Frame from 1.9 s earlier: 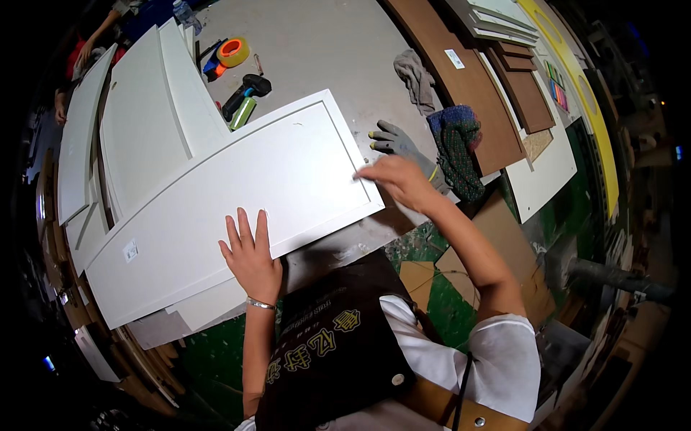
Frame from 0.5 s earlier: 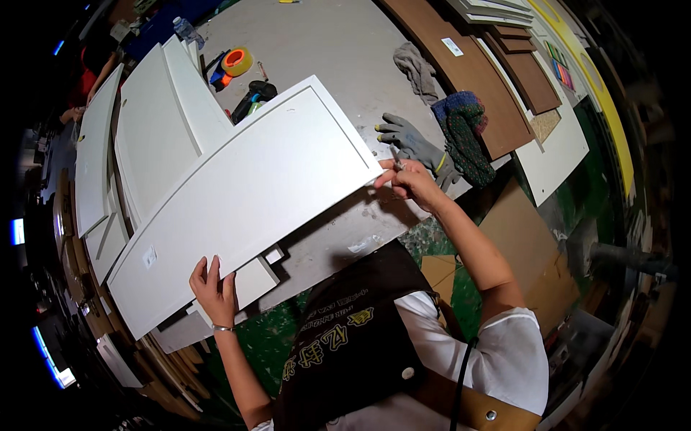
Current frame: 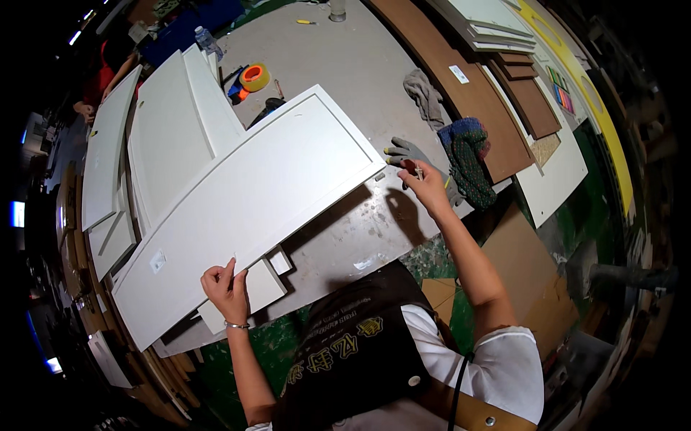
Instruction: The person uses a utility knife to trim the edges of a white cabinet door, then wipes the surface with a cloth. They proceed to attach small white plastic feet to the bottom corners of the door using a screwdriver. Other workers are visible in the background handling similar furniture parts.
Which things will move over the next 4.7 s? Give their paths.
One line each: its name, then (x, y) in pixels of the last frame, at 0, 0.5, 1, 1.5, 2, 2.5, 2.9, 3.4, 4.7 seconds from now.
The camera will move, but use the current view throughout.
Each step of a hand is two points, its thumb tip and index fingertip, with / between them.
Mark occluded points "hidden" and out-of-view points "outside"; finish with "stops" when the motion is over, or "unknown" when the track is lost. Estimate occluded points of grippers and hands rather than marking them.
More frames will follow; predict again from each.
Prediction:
long white cabinet door with label: (243, 205) (244, 205) (243, 207) (242, 209) (228, 218) (223, 229) (222, 233) (213, 244) (200, 271)
small metal blade: (417, 171) (377, 124) (345, 153) (345, 154) (343, 161) (278, 227) (257, 247) (239, 278) (224, 299)
left hand: (241, 273)/(232, 260) (255, 265)/(260, 254) (256, 266)/(262, 256) (262, 264)/(262, 258) (235, 294)/(237, 284) (228, 309)/(215, 306) (233, 312)/(233, 305) (215, 339)/(208, 333) (196, 379)/(190, 369)
right hand: (401, 171)/(400, 166) (392, 137)/(385, 122) (367, 166)/(355, 151) (363, 170)/(349, 156) (359, 175)/(349, 162) (296, 237)/(284, 228) (278, 256)/(265, 247) (256, 289)/(243, 281) (239, 312)/(226, 302)

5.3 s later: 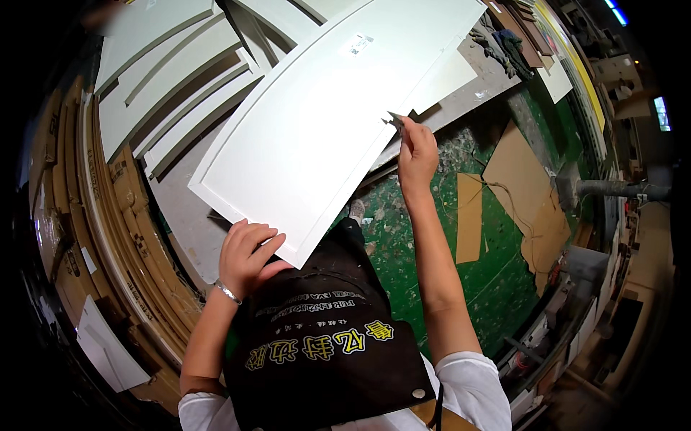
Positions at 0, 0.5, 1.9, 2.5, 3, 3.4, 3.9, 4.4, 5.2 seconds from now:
long white cabinet door with label: (373, 70) (364, 79) (366, 64) (363, 64) (368, 66) (370, 66) (371, 63) (361, 65) (357, 75)
small metal blade: (395, 116) (356, 167) (425, 101) (378, 128) (390, 116) (317, 252) (419, 92) (437, 121) (412, 102)
left hand: (290, 265)/(278, 238) (285, 260)/(273, 241) (210, 180)/(204, 161) (207, 184)/(200, 166) (208, 184)/(202, 165) (209, 183)/(203, 165) (219, 193)/(212, 174) (239, 225)/(230, 207) (232, 233)/(221, 218)
right hand: (406, 134)/(401, 118) (375, 183)/(363, 167) (423, 109)/(429, 103) (398, 136)/(390, 126) (405, 130)/(396, 120) (345, 237)/(336, 232) (415, 97)/(416, 109) (429, 134)/(430, 129) (425, 116)/(417, 103)

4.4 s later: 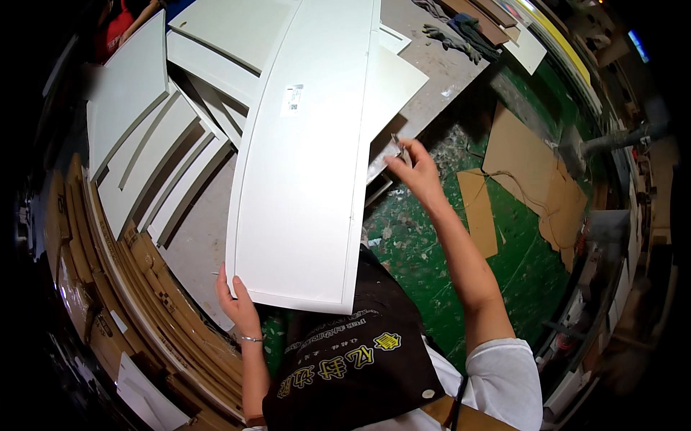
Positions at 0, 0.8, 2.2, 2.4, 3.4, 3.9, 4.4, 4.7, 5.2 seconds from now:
long white cabinet door with label: (311, 106) (315, 114) (317, 116) (315, 116) (303, 133) (303, 133) (289, 146) (283, 154) (284, 155)
small metal blade: (396, 141) (364, 131) (398, 168) (388, 171) (350, 184) (341, 225) (339, 142) (339, 132) (337, 187)
left hand: (234, 279)/(225, 264) (231, 286)/(221, 275) (232, 284)/(222, 272) (232, 284)/(222, 272) (223, 301)/(215, 290) (223, 301)/(214, 289) (207, 313)/(199, 301) (206, 324)/(199, 312) (206, 320)/(199, 309)
right hand: (390, 157)/(392, 151) (382, 141)/(369, 131) (373, 168)/(382, 171) (367, 150)/(375, 162) (367, 192)/(358, 178) (364, 230)/(350, 221) (356, 153)/(349, 142) (354, 147)/(346, 135) (347, 221)/(345, 215)

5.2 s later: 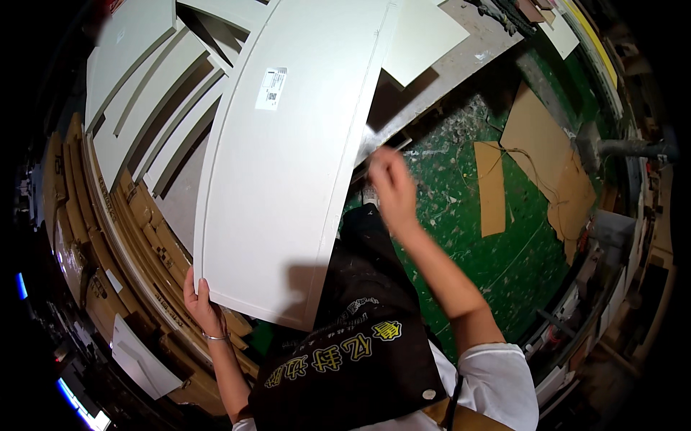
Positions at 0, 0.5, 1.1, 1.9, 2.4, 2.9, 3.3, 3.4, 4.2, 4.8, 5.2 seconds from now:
long white cabinet door with label: (300, 97) (297, 96) (294, 93) (310, 77) (310, 74) (309, 70) (325, 65) (327, 61) (330, 64) (337, 69) (325, 72)
small metal blade: (362, 131) (355, 191) (360, 108) (344, 198) (369, 250) (369, 174) (365, 288) (395, 227) (361, 209) (350, 269) (355, 183)
left hand: (201, 278)/(194, 265) (201, 278)/(195, 264) (199, 275)/(192, 260) (211, 252)/(205, 239) (210, 250)/(202, 237) (210, 248)/(202, 235) (222, 237)/(213, 223) (217, 236)/(215, 222) (286, 257)/(306, 249) (306, 256)/(321, 247) (295, 271)/(308, 261)
right hand: (370, 171)/(368, 164) (347, 195)/(351, 195) (374, 126)/(373, 111) (366, 210)/(356, 198) (357, 257)/(363, 249) (357, 170)/(359, 172) (360, 285)/(364, 271) (386, 238)/(391, 216) (373, 219)/(368, 208) (360, 268)/(357, 263) (366, 190)/(366, 180)

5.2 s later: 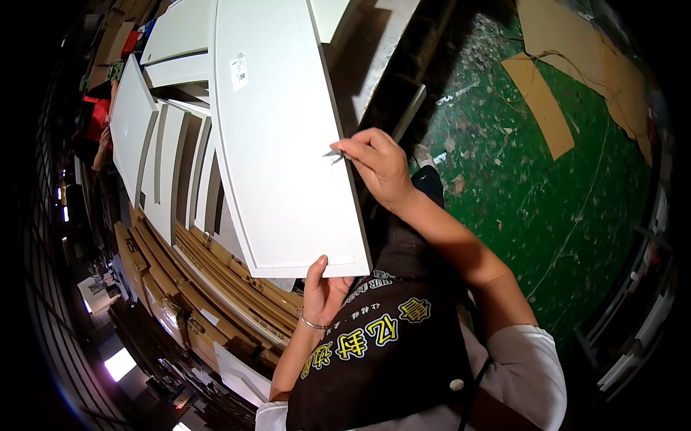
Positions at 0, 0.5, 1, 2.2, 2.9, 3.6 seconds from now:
long white cabinet door with label: (268, 75) (255, 91) (237, 89) (266, 97) (274, 92) (275, 50)
small metal blade: (333, 153) (293, 84) (275, 20) outside outside (345, 10)
left hand: (322, 256)/(339, 243) (292, 301)/(306, 284) (254, 331)/(259, 300) (264, 341)/(275, 332) (299, 343)/(306, 326) (311, 261)/(321, 258)
right hand: (351, 155)/(339, 146) (307, 89)/(297, 78) (287, 26)/(282, 16) outside outside (324, 17)/(338, 15)

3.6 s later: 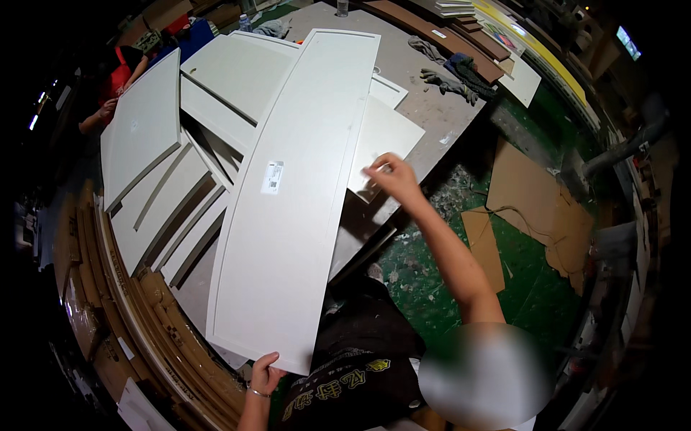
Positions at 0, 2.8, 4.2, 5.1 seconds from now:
small metal blade: (381, 170) (349, 55) (352, 64) (352, 76)
right hand: (364, 170)/(372, 170) (354, 64)/(350, 58) (358, 75)/(354, 65) (361, 87)/(355, 77)

